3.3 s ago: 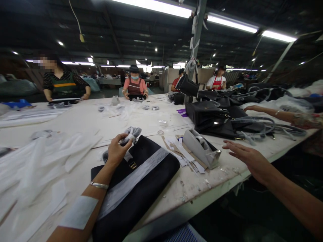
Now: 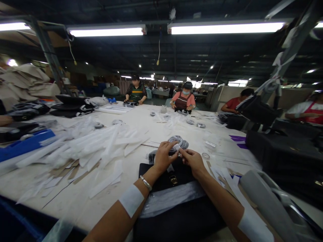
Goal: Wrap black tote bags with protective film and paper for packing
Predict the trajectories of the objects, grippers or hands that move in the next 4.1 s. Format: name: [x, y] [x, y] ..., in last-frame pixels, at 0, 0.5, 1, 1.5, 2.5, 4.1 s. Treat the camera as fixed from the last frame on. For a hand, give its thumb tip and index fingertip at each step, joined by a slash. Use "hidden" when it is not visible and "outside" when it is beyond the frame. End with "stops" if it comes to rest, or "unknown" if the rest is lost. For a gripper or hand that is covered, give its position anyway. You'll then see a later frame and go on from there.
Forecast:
coiled plastic-wrapped bag strap: [178, 143] [177, 144] [179, 144] [178, 145] [160, 142] [158, 141]
left hand: [177, 152]/[179, 142] [176, 151]/[178, 143] [176, 152]/[177, 144] [176, 150]/[175, 144] [155, 134]/[156, 132] [111, 141]/[112, 136]
right hand: [180, 148]/[180, 154] [179, 154]/[179, 152] [179, 153]/[180, 150] [179, 150]/[177, 147] [166, 141]/[165, 139] [159, 145]/[156, 145]

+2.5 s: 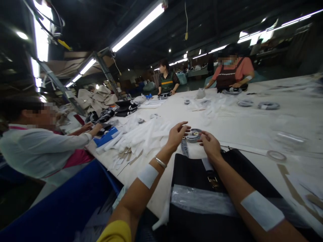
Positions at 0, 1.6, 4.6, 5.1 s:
left hand: [185, 127]/[188, 125] [148, 134]/[149, 130] unknown
right hand: [202, 135]/[201, 132] [193, 139]/[190, 138] [193, 141]/[189, 139] [195, 143]/[190, 139]

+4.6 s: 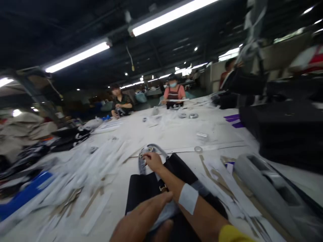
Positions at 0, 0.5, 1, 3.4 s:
coiled plastic-wrapped bag strap: [148, 152] [151, 150] hidden [136, 155]

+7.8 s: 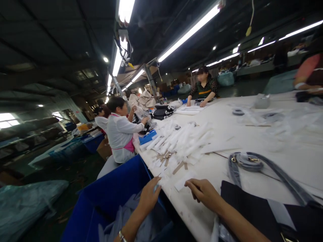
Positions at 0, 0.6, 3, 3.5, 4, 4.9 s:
left hand: [159, 185]/[160, 178] [180, 179]/[180, 170] [276, 178]/[280, 176] [184, 169]/[184, 167] [177, 167]/[179, 163] [202, 159]/[199, 160]
right hand: [187, 183]/[186, 190] [186, 190]/[186, 197] unknown

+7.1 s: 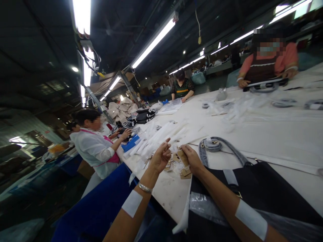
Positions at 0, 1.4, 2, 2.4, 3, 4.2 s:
coiled plastic-wrapped bag strap: [212, 145] [214, 145] [211, 146] [210, 147] [210, 147] [206, 149]
brown paper hang tag: [183, 157] [187, 173] [186, 173] [201, 156] [202, 154] [185, 176]
left hand: [168, 144]/[170, 139] [208, 162]/[211, 158] [194, 155]/[196, 152] [199, 158]/[197, 147] [200, 152]/[198, 145] [183, 179]/[184, 169]
right hand: [182, 146]/[180, 150] [211, 156]/[214, 162] [205, 153]/[205, 155] [205, 159]/[202, 158] [205, 155]/[205, 158] [210, 137]/[208, 133]

